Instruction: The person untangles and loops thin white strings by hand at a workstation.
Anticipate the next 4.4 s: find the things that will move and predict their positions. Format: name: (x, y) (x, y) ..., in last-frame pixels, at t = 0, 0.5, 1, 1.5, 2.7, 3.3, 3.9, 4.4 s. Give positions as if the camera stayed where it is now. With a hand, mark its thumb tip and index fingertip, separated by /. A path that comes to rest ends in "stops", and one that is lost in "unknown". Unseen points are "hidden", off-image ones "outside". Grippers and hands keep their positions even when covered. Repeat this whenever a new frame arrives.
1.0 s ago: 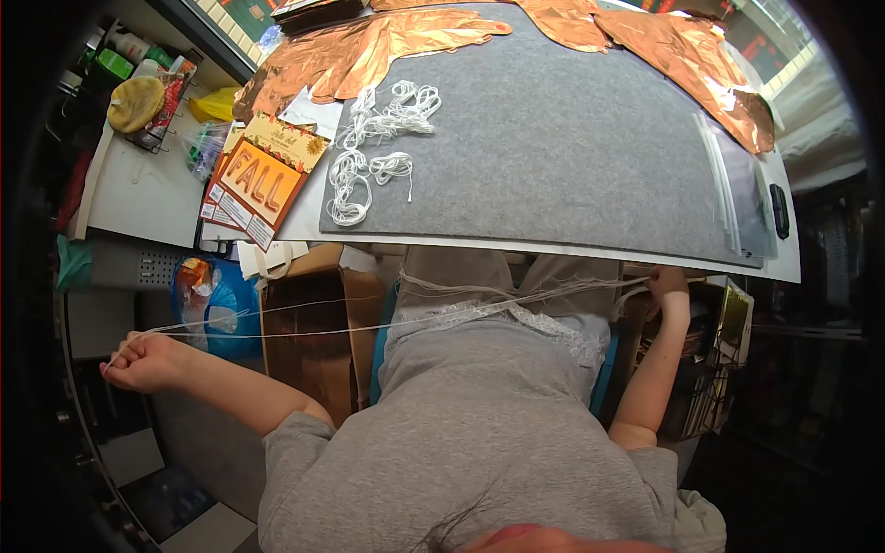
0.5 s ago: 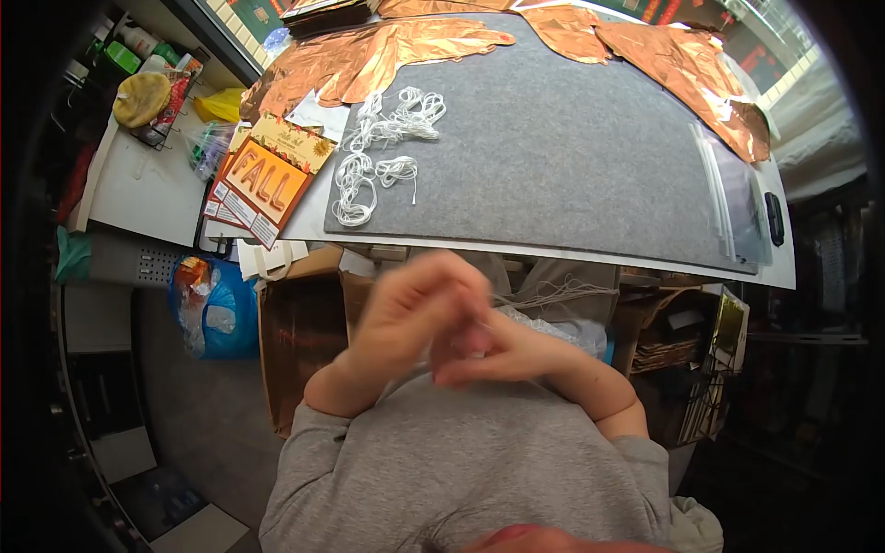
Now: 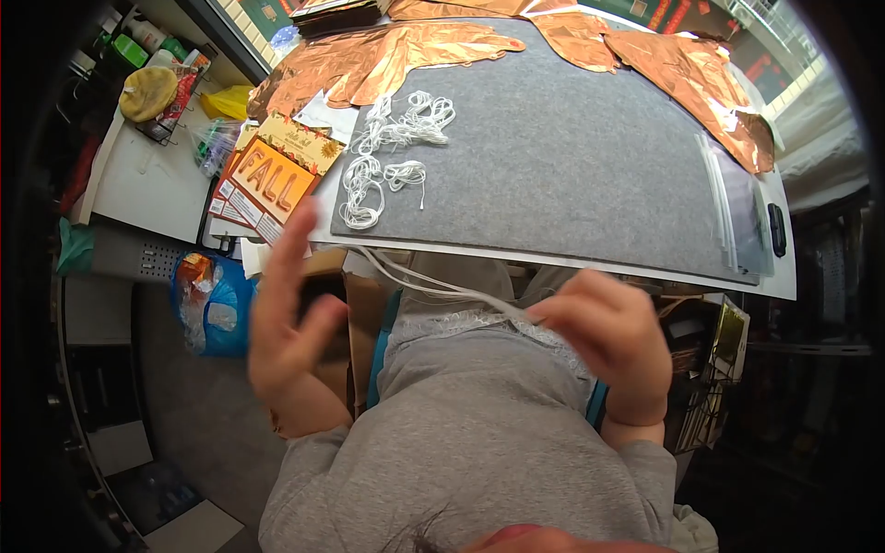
thin white string: (456, 293) (458, 270) (504, 328) (488, 341) (433, 295) (488, 307) (451, 210) (406, 101)
left hand: (348, 309)/(311, 219) (356, 216)/(388, 243) (479, 322)/(483, 336) (466, 332)/(475, 343) (427, 230)/(437, 236) (470, 257)/(519, 263) (408, 133)/(401, 123) (471, 247)/(471, 212)
right hand: (555, 322)/(546, 315) (556, 297)/(551, 282) (469, 338)/(461, 266) (482, 335)/(461, 302) (469, 333)/(472, 308) (502, 290)/(495, 278) outside (569, 521)/outside

